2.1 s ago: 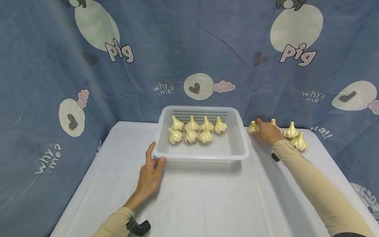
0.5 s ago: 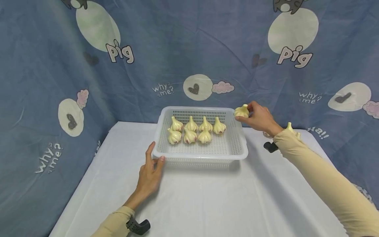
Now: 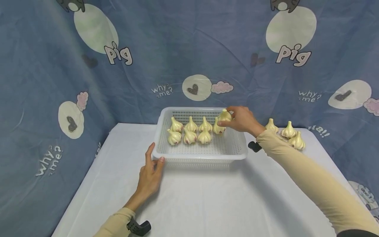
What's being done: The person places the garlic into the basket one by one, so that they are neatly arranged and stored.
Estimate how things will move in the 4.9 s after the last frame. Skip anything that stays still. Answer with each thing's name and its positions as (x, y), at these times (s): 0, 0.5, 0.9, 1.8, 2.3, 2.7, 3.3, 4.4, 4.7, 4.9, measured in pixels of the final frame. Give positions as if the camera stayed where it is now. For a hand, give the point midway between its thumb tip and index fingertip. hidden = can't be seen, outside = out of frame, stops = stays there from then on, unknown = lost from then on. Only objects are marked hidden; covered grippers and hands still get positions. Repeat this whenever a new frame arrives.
pale yellow garlic bulb: (224, 118) (223, 128) (219, 135) (219, 139) stops
right hand: (216, 117) (216, 128) (216, 137) (212, 139) (212, 140) (218, 132) (258, 117) (264, 127) stops

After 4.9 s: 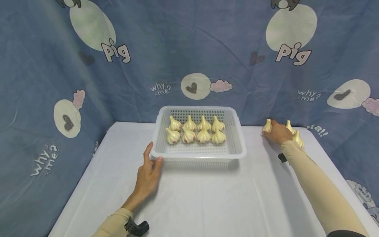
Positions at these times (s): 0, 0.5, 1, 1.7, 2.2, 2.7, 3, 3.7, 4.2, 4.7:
pale yellow garlic bulb: (268, 127) (266, 128) (261, 124) (247, 111) (224, 115) (198, 128) (188, 134) (177, 143) (175, 147) (173, 147)
right hand: (261, 127) (258, 128) (254, 128) (240, 112) (216, 118) (193, 128) (183, 134) (174, 143) (172, 147) (171, 148)

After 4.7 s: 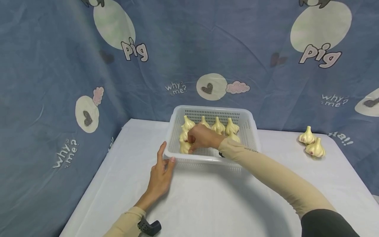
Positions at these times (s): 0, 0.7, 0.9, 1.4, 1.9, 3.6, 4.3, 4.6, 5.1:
pale yellow garlic bulb: (316, 149) (316, 149) (316, 149) (316, 149) (316, 149) hidden (318, 142) (311, 138) (286, 128)
right hand: (184, 148) (197, 133) (217, 126) (264, 117) (300, 125) unknown

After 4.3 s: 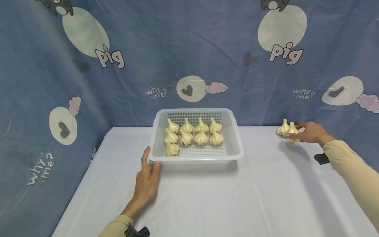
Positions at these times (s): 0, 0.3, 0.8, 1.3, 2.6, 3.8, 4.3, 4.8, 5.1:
pale yellow garlic bulb: (292, 133) (285, 130) (262, 122) (233, 121) (193, 145) (187, 149) stops
right hand: (286, 133) (278, 130) (254, 123) (227, 121) (189, 145) (185, 149) (190, 139) (229, 115) (251, 113)

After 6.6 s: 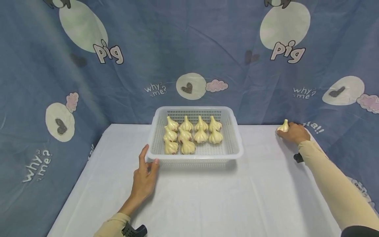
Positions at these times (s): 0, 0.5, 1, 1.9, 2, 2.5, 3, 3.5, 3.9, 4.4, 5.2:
pale yellow garlic bulb: (284, 127) (284, 125) (269, 119) (229, 121) (224, 123) (209, 133) (203, 144) (202, 148) stops
right hand: (278, 129) (277, 126) (262, 118) (224, 120) (221, 122) (206, 134) (201, 143) (201, 148) stops

